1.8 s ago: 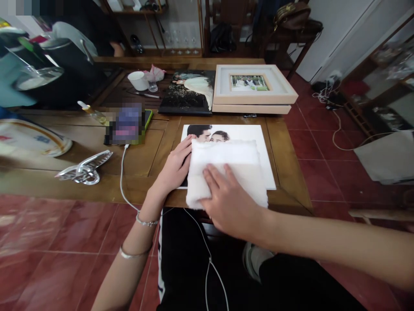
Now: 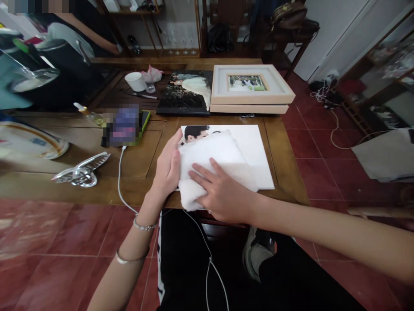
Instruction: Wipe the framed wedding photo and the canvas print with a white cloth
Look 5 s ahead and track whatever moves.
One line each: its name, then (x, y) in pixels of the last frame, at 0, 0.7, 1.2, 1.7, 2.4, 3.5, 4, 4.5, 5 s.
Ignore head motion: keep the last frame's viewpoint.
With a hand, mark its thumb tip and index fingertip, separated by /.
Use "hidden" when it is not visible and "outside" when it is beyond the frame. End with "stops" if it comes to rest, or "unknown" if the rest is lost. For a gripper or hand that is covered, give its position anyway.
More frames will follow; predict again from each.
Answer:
white cloth: (217, 168) (236, 135) (208, 122) (253, 123) (260, 172) (255, 138) (259, 170) (251, 131) (254, 136)
left hand: (177, 151)/(183, 131) (192, 154)/(198, 143) stops
right hand: (202, 203)/(195, 198) (225, 150)/(220, 152) (198, 136)/(196, 140) (247, 136)/(247, 139) (258, 203)/(259, 211) (248, 160)/(246, 164) (255, 204)/(261, 212) (244, 152)/(241, 154) (246, 156)/(243, 159)

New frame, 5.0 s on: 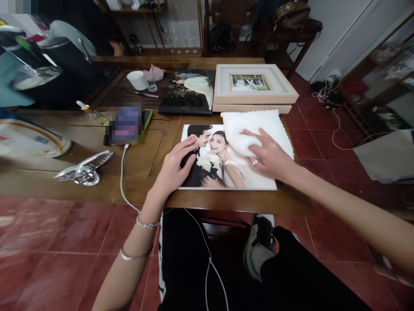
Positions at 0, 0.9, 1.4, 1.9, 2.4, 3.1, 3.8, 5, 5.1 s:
white cloth: (257, 136) (255, 146) (255, 131) (251, 178) (246, 138) (243, 154) (238, 142) (236, 172) (234, 165)
right hand: (249, 156)/(245, 159) (247, 168)/(243, 169) (245, 150)/(240, 151) (235, 213)/(243, 216) (235, 161)/(229, 157) (231, 185)/(226, 183) (229, 169)/(221, 164) (212, 202)/(216, 197) (216, 196)/(213, 189)

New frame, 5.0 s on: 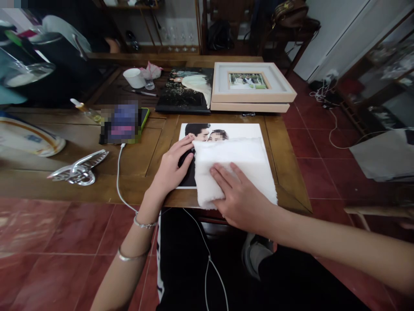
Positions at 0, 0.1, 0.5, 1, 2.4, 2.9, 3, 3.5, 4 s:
white cloth: (234, 171) (233, 164) (229, 126) (233, 128) (225, 130) (230, 161) (237, 153) (218, 122) (227, 120)
left hand: (194, 153)/(199, 145) (194, 153)/(199, 145) (195, 153)/(200, 143) (194, 154)/(200, 143) (187, 148)/(191, 131) (188, 148)/(197, 138) (191, 150)/(199, 141) stops
right hand: (211, 201)/(215, 196) (214, 195)/(212, 188) (220, 149)/(212, 146) (222, 149)/(214, 144) (214, 155)/(206, 149) (233, 196)/(225, 194) (240, 182)/(233, 182) (202, 137)/(208, 145) (220, 135)/(219, 138)

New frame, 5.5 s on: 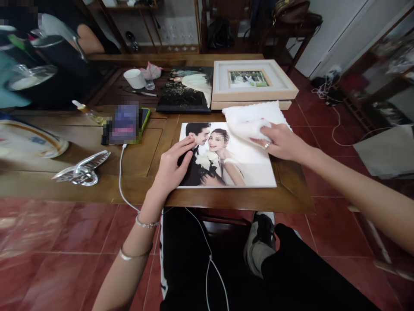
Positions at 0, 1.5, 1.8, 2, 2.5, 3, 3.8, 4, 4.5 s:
white cloth: (257, 124) (259, 119) (265, 146) (263, 174) (256, 133) (257, 144) (248, 128) (252, 120) (244, 177)
right hand: (253, 140)/(266, 143) (252, 134)/(258, 139) (258, 170)/(257, 176) (257, 207)/(262, 219) (249, 156)/(246, 159) (247, 168)/(242, 170) (240, 149)/(234, 149) (243, 134)/(239, 136) (232, 211)/(238, 216)

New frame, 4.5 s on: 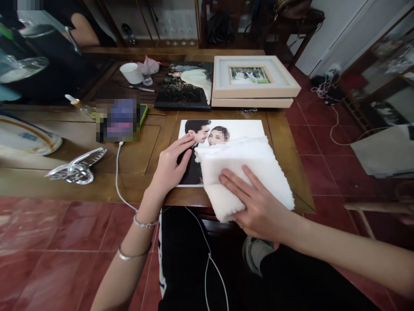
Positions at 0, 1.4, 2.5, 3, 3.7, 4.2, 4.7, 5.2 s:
white cloth: (245, 175) (237, 180) (232, 181) (245, 131) (221, 174) (241, 129) (210, 117) (266, 122)
left hand: (193, 149)/(200, 141) (191, 149)/(199, 138) (190, 150)/(199, 139) (192, 149)/(198, 140) (177, 145)/(186, 127) (192, 148)/(199, 141) stops
right hand: (232, 210)/(238, 215) (217, 214)/(219, 212) (209, 215)/(217, 212) (232, 154)/(225, 149) (207, 211)/(210, 206) (226, 145)/(227, 149) (202, 134)/(203, 138) (258, 138)/(259, 144)

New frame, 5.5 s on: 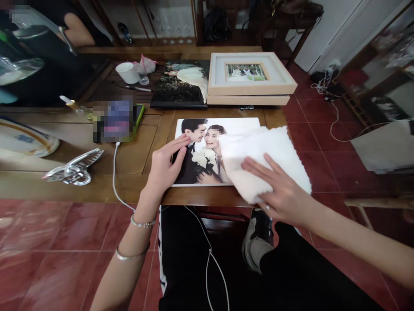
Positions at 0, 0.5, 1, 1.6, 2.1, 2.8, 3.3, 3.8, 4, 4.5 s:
white cloth: (264, 162) (261, 137) (258, 121) (260, 173) (255, 112) (258, 178) (253, 119) (255, 166) (249, 180) (244, 114)
right hand: (256, 194)/(258, 204) (258, 161)/(258, 168) (249, 138)/(252, 143) (261, 204)/(259, 210) (250, 127)/(268, 130) (254, 209)/(248, 213) (244, 132)/(243, 136) (244, 199)/(247, 206) (241, 215)/(245, 222) (233, 131)/(228, 133)

